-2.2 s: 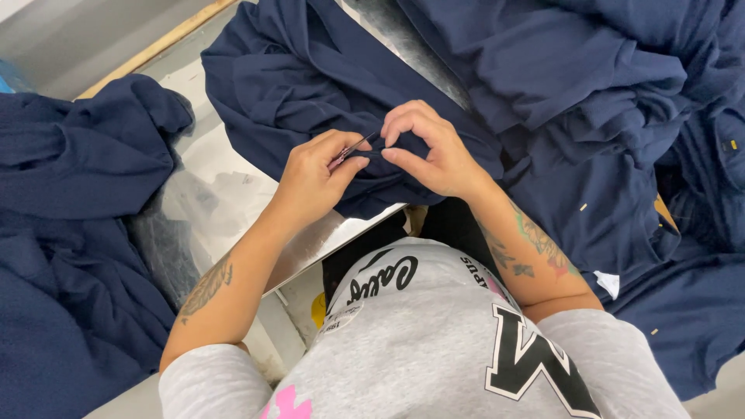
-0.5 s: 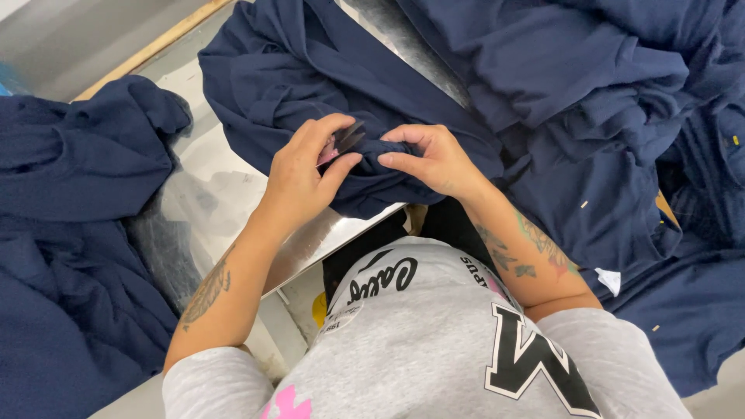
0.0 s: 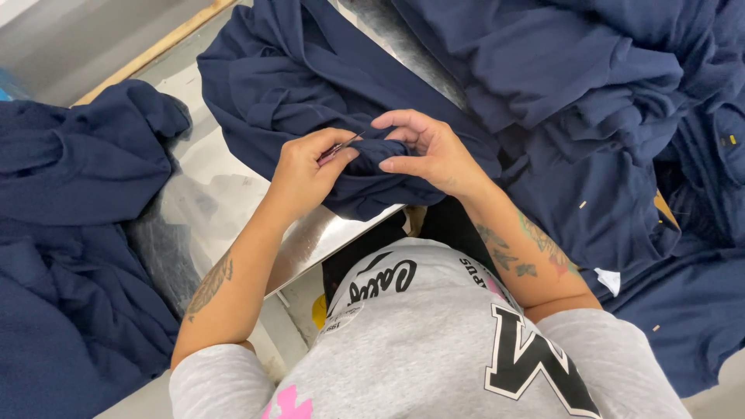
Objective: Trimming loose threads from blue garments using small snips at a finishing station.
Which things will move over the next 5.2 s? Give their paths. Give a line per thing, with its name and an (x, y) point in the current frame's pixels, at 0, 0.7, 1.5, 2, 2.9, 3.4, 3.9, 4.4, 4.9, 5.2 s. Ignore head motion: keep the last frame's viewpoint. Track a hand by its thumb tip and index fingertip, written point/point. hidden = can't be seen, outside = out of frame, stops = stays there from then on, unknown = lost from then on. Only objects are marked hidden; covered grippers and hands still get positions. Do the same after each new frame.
small thread snips: (338, 148) (353, 151) (356, 146) (333, 138) (346, 148) (353, 153) (363, 154) (334, 141) (363, 138) (363, 138)
left hand: (354, 152)/(360, 141) (367, 157)/(368, 150) (370, 148)/(371, 140) (358, 131)/(354, 127) (357, 157)/(373, 140) (344, 160)/(356, 141) (353, 162)/(364, 143) (347, 145)/(350, 135) (384, 133)/(380, 121) (379, 137)/(379, 130)
right hand: (381, 168)/(376, 123) (373, 148)/(375, 143) (377, 151)/(379, 143) (377, 153)/(377, 148) (373, 159)/(373, 149) (376, 158)/(374, 146) (374, 158)/(372, 148) (371, 162)/(372, 130) (403, 125)/(393, 130) (394, 127)/(384, 131)

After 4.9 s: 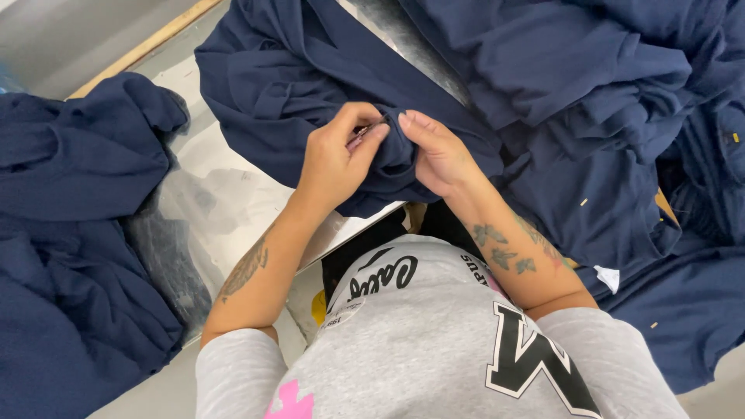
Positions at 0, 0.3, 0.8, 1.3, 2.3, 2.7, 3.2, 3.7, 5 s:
small thread snips: (363, 134) (363, 133) (366, 139) (365, 153) (342, 135) (341, 135) (349, 138) (356, 137) (363, 142)
left hand: (385, 128)/(381, 117) (379, 132)/(380, 125) (376, 133)/(382, 124) (376, 140)/(379, 135) (365, 134)/(355, 114) (367, 132)/(354, 116) (372, 133)/(363, 115) (376, 134)/(379, 122) (373, 145)/(376, 136)
right hand: (403, 120)/(393, 125) (394, 123)/(385, 126) (399, 117)/(387, 124) (400, 124)/(398, 135) (404, 120)/(399, 100) (433, 110)/(427, 118) (388, 138)/(381, 126) (391, 139)/(387, 132) (381, 144)/(378, 136)

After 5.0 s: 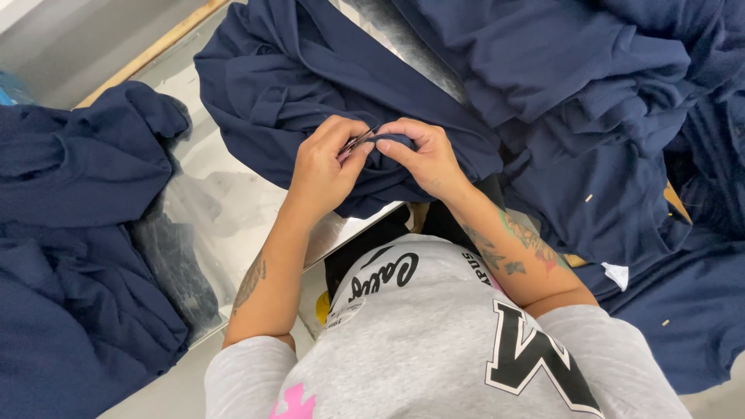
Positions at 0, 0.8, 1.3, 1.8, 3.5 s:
small thread snips: (357, 141) (358, 149) (359, 145) (359, 143) (184, 158)
navy blue garment: (334, 100) (332, 99) (331, 98) (331, 98) (345, 136)
left hand: (368, 143)/(370, 134) (358, 153)/(363, 133) (355, 150)/(358, 134) (356, 148)/(360, 134) (188, 165)/(188, 151)
right hand: (376, 142)/(373, 134) (373, 148)/(371, 138) (373, 146)/(372, 138) (369, 146)/(369, 137) (431, 7)/(410, 5)

